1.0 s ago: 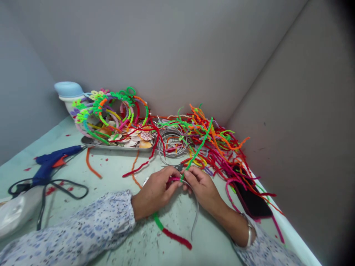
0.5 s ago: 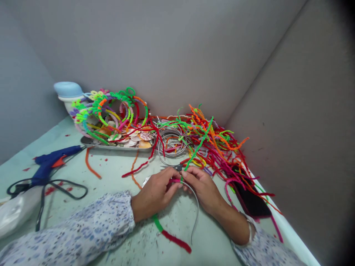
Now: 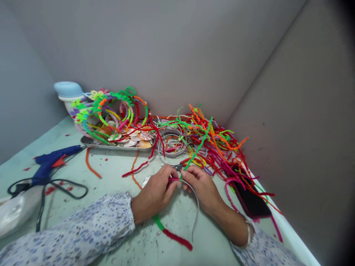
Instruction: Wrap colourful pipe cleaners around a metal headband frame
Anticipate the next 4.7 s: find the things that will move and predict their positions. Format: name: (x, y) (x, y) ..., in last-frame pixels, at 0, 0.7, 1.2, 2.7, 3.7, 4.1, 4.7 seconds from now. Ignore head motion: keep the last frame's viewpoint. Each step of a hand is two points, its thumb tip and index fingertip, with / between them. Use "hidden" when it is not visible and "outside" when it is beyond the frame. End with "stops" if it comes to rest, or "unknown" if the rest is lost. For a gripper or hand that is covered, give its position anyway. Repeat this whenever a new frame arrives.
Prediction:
long green pipe cleaner: (200, 146) (206, 148) (217, 134) (237, 193) (180, 229) (176, 230) (179, 223)
left hand: (177, 181)/(177, 179) (178, 181)/(177, 184) (177, 182)/(175, 185) (178, 174)/(175, 181) (176, 178)/(174, 180) (175, 178)/(173, 180) (176, 173)/(172, 181)
right hand: (182, 171)/(182, 176) (181, 174)/(182, 179) (181, 178)/(178, 180) (183, 180)/(178, 178) (180, 192)/(171, 192) (177, 193)/(169, 192) (178, 181)/(178, 178)

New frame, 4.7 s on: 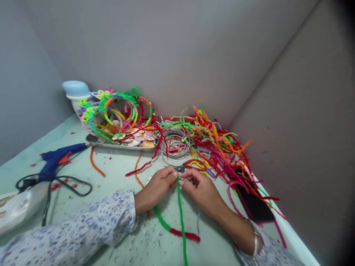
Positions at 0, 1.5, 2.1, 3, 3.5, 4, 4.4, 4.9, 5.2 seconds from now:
long green pipe cleaner: (182, 224) (181, 223) (185, 221) (188, 225) (183, 227) (179, 230) (166, 230) (166, 222) (176, 230)
left hand: (179, 173)/(175, 182) (178, 169)/(176, 176) (180, 172)/(179, 179) (179, 172)/(179, 176) (179, 174)/(177, 177) (180, 175)/(176, 180) (183, 178)/(178, 181) (184, 179)/(178, 182) (183, 174)/(178, 179)
right hand: (181, 182)/(181, 178) (190, 168)/(185, 171) (179, 180)/(182, 179) (187, 179)/(182, 175) (186, 181)/(181, 178) (186, 181)/(181, 178) (187, 182)/(181, 179) (188, 183)/(181, 180) (190, 180)/(184, 170)

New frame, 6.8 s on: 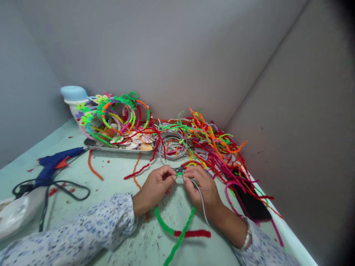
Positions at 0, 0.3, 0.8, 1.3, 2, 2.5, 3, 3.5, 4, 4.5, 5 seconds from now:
metal headband partly wrapped in red, green and pink: (174, 177) (174, 176) (177, 179) (162, 179) (190, 195) (184, 177) (188, 180) (188, 177) (199, 168) (187, 177) (187, 179)
long green pipe cleaner: (187, 224) (190, 222) (202, 198) (196, 156) (184, 148) (177, 139) (167, 145) (161, 152) (172, 140) (120, 184) (138, 199)
left hand: (178, 177)/(177, 180) (178, 177)/(177, 177) (182, 179)/(180, 180) (172, 166)/(170, 164) (188, 188)/(186, 186) (178, 173)/(176, 172) (181, 178)/(184, 175) (180, 180)/(182, 178) (177, 179)/(179, 175) (173, 179)/(183, 173) (176, 179)/(180, 181)
right hand: (186, 179)/(183, 179) (186, 177)/(183, 177) (189, 171)/(184, 167) (206, 172)/(204, 166) (189, 172)/(186, 172) (180, 186)/(179, 168) (188, 177)/(186, 176) (191, 175)/(187, 173) (199, 167)/(198, 168) (189, 172)/(187, 177) (186, 175)/(182, 176)

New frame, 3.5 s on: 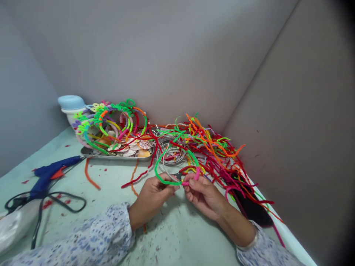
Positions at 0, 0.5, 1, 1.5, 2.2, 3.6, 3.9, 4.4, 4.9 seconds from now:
metal headband partly wrapped in red, green and pink: (186, 183) (197, 174) (186, 184) (185, 185) (186, 186) stops
long green pipe cleaner: (159, 159) (169, 146) (117, 194) (136, 209) (134, 203) (131, 193) (130, 190) (133, 183) (125, 194)
left hand: (178, 187)/(180, 185) (176, 186)/(177, 182) (171, 186)/(181, 180) (174, 186)/(178, 188) (175, 189)/(177, 194) (175, 186)/(176, 192) (174, 186)/(177, 190) (173, 186)/(172, 194) (172, 186)/(174, 192)
right hand: (189, 181)/(185, 179) (197, 173)/(196, 174) (187, 179)/(186, 183) (185, 182)/(181, 183) (181, 187)/(180, 190) (179, 188)/(179, 189) (179, 186)/(179, 188) (178, 188)/(178, 187) (177, 192)/(178, 189)

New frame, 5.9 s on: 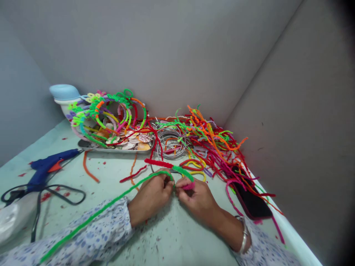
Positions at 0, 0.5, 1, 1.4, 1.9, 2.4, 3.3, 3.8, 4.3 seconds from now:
metal headband partly wrapped in red, green and pink: (185, 188) (186, 177) (189, 175) (189, 174) (189, 175) (189, 176) (190, 176) (191, 174) (188, 176)
long green pipe cleaner: (116, 199) (125, 195) (129, 159) (124, 187) (125, 170) (147, 142) (153, 148) (149, 139) (143, 142)
left hand: (172, 182)/(173, 186) (174, 177)/(173, 184) (174, 182)/(177, 183) (176, 180)/(183, 179) (175, 181)/(183, 178) (165, 166)/(174, 152) (154, 156)/(159, 148) (178, 183)/(183, 182) (176, 179)/(181, 179)
right hand: (181, 189)/(177, 192) (179, 179)/(181, 178) (183, 176)/(183, 176) (183, 176)/(183, 176) (182, 175)/(182, 176) (182, 176)/(183, 177) (184, 176)/(184, 178) (185, 175)/(184, 177) (183, 177)/(183, 179)

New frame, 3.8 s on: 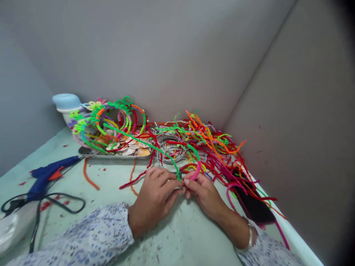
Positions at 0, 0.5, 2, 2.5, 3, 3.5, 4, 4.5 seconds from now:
long green pipe cleaner: (149, 145) (143, 148) (137, 170) (131, 167) (142, 158) (132, 181) (140, 183) (140, 184)
left hand: (178, 188)/(183, 187) (176, 184)/(181, 184) (174, 183)/(176, 186) (175, 184)/(180, 184) (173, 179)/(175, 175) (175, 180)/(176, 183) (173, 180)/(175, 185) (174, 179)/(173, 182)
right hand: (185, 180)/(184, 182) (183, 182)/(182, 184) (180, 183)/(180, 183) (181, 181)/(181, 181) (186, 177)/(185, 176) (182, 180)/(180, 178) (179, 183)/(177, 181) (180, 180)/(178, 177)

